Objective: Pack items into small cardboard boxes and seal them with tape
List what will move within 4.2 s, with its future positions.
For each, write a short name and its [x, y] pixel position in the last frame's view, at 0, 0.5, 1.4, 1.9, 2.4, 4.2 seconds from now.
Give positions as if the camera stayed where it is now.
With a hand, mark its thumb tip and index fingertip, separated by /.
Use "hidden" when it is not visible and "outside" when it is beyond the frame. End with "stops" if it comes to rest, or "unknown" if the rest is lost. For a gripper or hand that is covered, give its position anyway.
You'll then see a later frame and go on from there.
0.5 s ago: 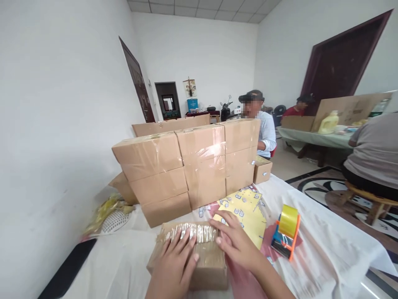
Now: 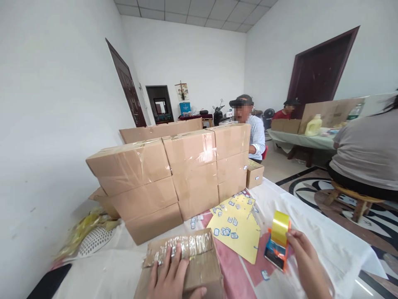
small cardboard box: [182, 267] [184, 261] [185, 262] [188, 261] [187, 262] [184, 264]
orange and blue tape dispenser with yellow roll: [279, 241] [278, 241] [281, 243] [279, 250] [275, 248] [270, 273]
left hand: [196, 284]/[189, 259] [200, 268]/[194, 245] [209, 270]/[195, 249] [192, 263]/[194, 255] [197, 287]/[195, 268] outside
right hand: [288, 231]/[291, 236] [279, 237]/[284, 234] [280, 247]/[282, 252] [276, 250]/[274, 241] [273, 247]/[270, 238] [284, 253]/[266, 259]

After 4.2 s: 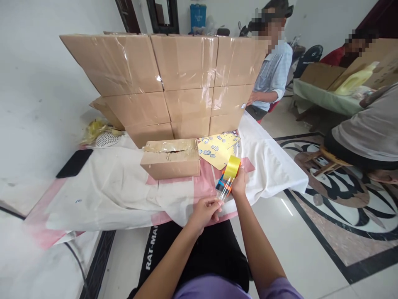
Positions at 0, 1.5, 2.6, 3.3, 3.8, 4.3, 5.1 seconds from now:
orange and blue tape dispenser with yellow roll: [229, 175] hidden [259, 193] [255, 167] [254, 160] [250, 160] [250, 160]
strip of clear tape: [223, 194] [218, 222] [221, 237] hidden hidden hidden [159, 250]
left hand: [224, 200]/[224, 205] [210, 237]/[215, 244] [216, 241]/[220, 247] unknown

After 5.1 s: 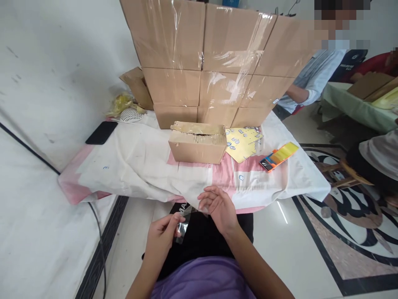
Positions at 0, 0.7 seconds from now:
strip of clear tape: [183, 224] [190, 228]
left hand: [179, 212]/[183, 222] [185, 227]/[193, 223]
right hand: [218, 189]/[207, 192] [196, 234]/[197, 209]

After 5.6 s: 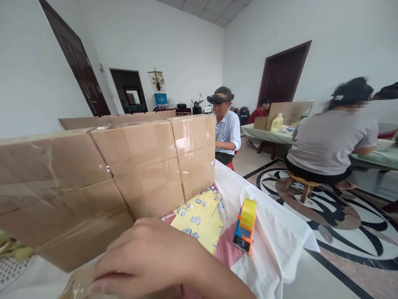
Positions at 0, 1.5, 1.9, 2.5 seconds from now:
strip of clear tape: hidden hidden [125, 259] [123, 276]

